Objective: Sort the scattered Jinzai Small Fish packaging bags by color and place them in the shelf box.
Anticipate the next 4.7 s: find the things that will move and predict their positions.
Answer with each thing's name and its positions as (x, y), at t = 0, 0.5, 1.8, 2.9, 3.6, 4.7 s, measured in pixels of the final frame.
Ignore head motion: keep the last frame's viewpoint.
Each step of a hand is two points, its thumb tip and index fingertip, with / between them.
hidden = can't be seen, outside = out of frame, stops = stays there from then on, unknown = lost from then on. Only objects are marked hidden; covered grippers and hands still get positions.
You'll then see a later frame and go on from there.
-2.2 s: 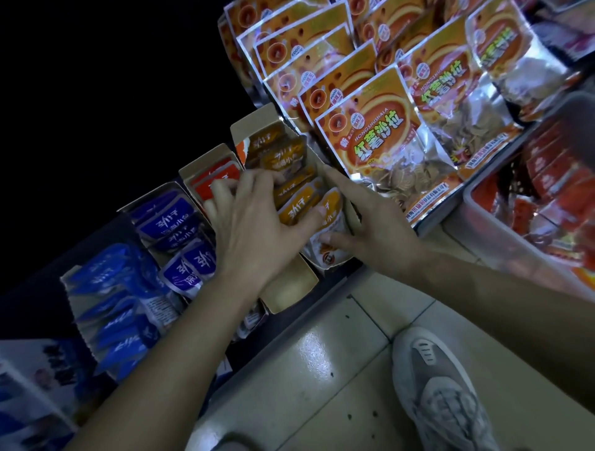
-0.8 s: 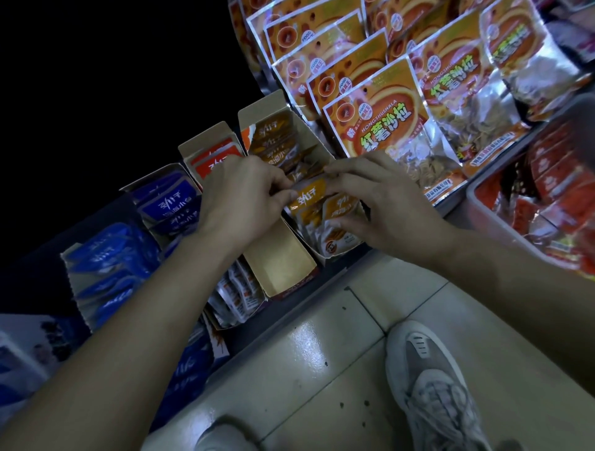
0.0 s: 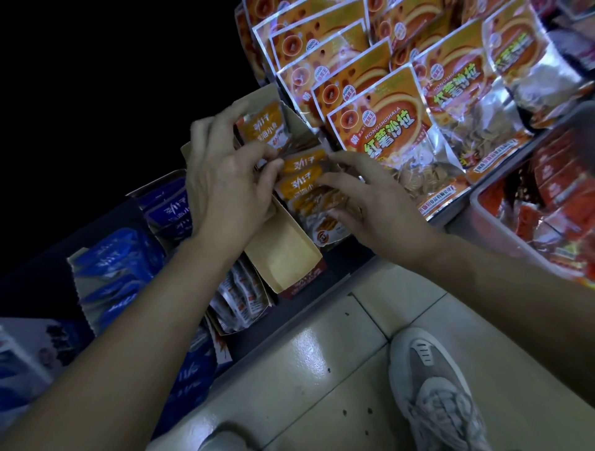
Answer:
orange Jinzai snack packets: (297, 167) (295, 162) (285, 158) (290, 166) (285, 154) (285, 158)
left hand: (276, 155)/(263, 154) (264, 139)/(256, 120) (275, 160)/(262, 147) (279, 161)/(269, 146) (257, 131)/(252, 132) (264, 133)/(255, 123)
right hand: (336, 210)/(322, 178) (333, 218)/(332, 155) (312, 193)/(300, 158) (317, 204)/(308, 170) (315, 206)/(305, 169) (304, 210)/(294, 165)

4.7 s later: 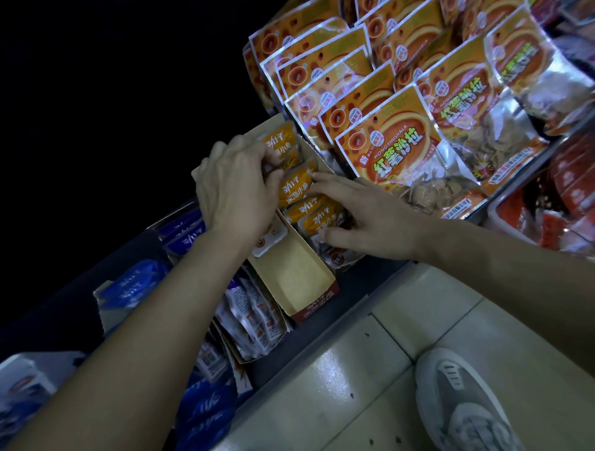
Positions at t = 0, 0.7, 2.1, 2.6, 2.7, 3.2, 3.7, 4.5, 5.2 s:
orange Jinzai snack packets: (297, 182) (295, 186) (307, 198) (311, 196) (310, 194) (311, 198) (301, 189) (304, 192) (302, 197)
left hand: (275, 160)/(266, 151) (266, 165)/(263, 162) (299, 216)/(290, 183) (304, 211)/(311, 192) (300, 207)/(308, 192) (297, 185)/(294, 185) (285, 165)/(282, 153) (274, 181)/(265, 161) (315, 243)/(291, 200)
right hand: (317, 233)/(305, 188) (318, 238)/(304, 193) (343, 234)/(342, 181) (342, 220)/(326, 177) (340, 224)/(321, 187) (349, 224)/(337, 201) (335, 219)/(318, 180) (336, 222)/(338, 162) (325, 247)/(321, 177)

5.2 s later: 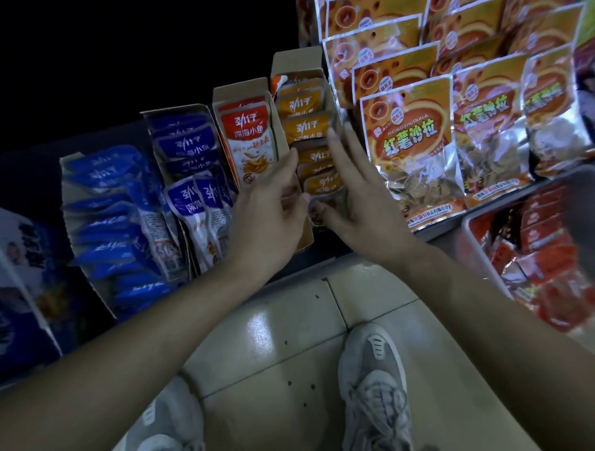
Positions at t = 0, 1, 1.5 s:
left hand: (308, 192)/(299, 141) (205, 218)/(159, 173) (179, 200)/(182, 195)
right hand: (314, 200)/(336, 130) (226, 228)/(224, 160) (229, 227)/(239, 207)

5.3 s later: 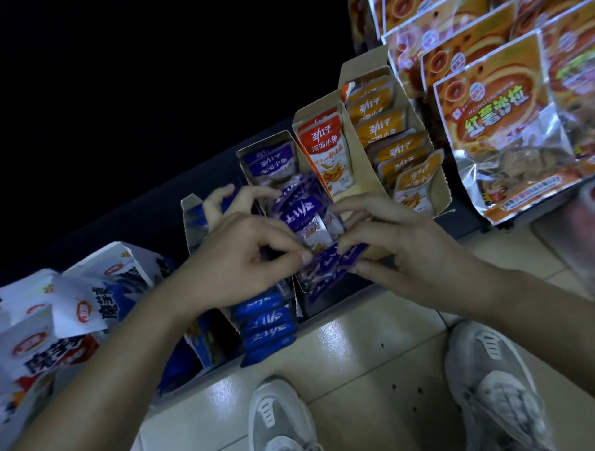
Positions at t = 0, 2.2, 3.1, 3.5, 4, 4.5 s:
stack of purple Jinzai snack packets: (325, 260) (288, 166) (292, 175) (313, 204) (298, 200) (297, 187)
left hand: (310, 253)/(312, 256) (268, 224)/(245, 187) (311, 297)/(304, 281) (312, 346)/(311, 321) (314, 289)/(303, 269) (297, 196)/(273, 147)
right hand: (347, 264)/(340, 251) (300, 169)/(297, 138) (303, 182)/(296, 152) (324, 210)/(320, 178) (310, 214)/(300, 174) (329, 246)/(336, 201)

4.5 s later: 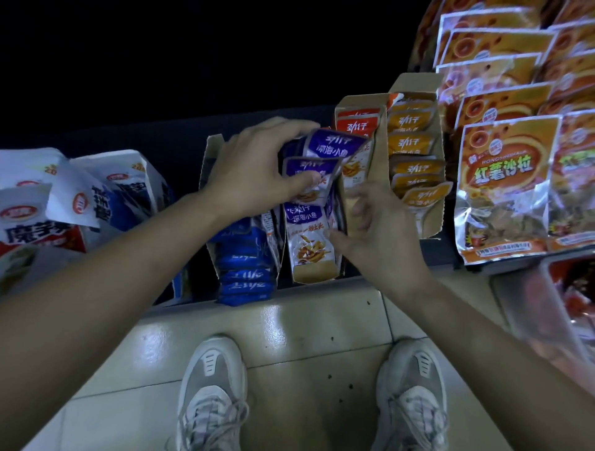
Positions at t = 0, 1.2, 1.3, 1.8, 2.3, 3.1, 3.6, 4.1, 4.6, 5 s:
stack of purple Jinzai snack packets: (321, 166) (318, 164) (316, 160) (313, 160) (323, 180) (314, 186) (315, 181) (334, 145) (338, 152) (317, 161)
left hand: (321, 173)/(312, 122) (313, 170)/(304, 132) (311, 171)/(299, 127) (299, 163)/(288, 146) (315, 195)/(309, 149) (306, 197)/(296, 155) (309, 200)/(296, 155) (322, 139)/(306, 102) (326, 159)/(312, 115) (307, 159)/(290, 124)
right hand: (327, 229)/(348, 192) (354, 212)/(352, 215) (373, 213)/(369, 213) (386, 195)/(382, 189) (330, 201)/(339, 195) (311, 209)/(324, 156) (308, 207)/(315, 160) (324, 175)/(339, 135) (326, 186)/(340, 133) (311, 185)/(316, 143)

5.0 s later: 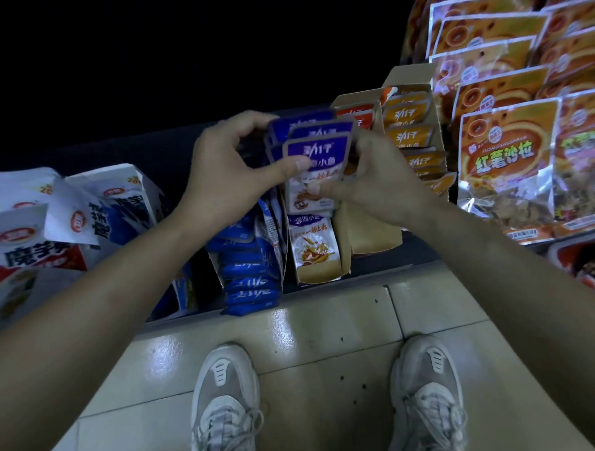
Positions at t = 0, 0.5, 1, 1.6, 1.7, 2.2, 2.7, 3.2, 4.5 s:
stack of purple Jinzai snack packets: (314, 163) (325, 150) (331, 216) (332, 254) (332, 259) (338, 273) (338, 286) (340, 291) (332, 278)
purple Jinzai snack packet: (313, 239) (313, 239) (313, 239) (313, 239) (313, 239) (313, 239) (313, 239) (313, 239) (342, 228)
left hand: (304, 161)/(285, 127) (306, 133)/(289, 114) (327, 227)/(316, 181) (309, 252)/(310, 219) (288, 211)/(302, 207) (289, 173)/(303, 129) (296, 177)/(301, 173) (302, 195)/(317, 163) (298, 230)/(326, 201)
right hand: (310, 187)/(312, 145) (327, 174)/(325, 136) (329, 246)/(329, 205) (335, 281)/(330, 227) (337, 285)/(330, 234) (336, 296)/(332, 245) (335, 304)/(333, 251) (335, 306)/(337, 257) (333, 295)/(340, 239)

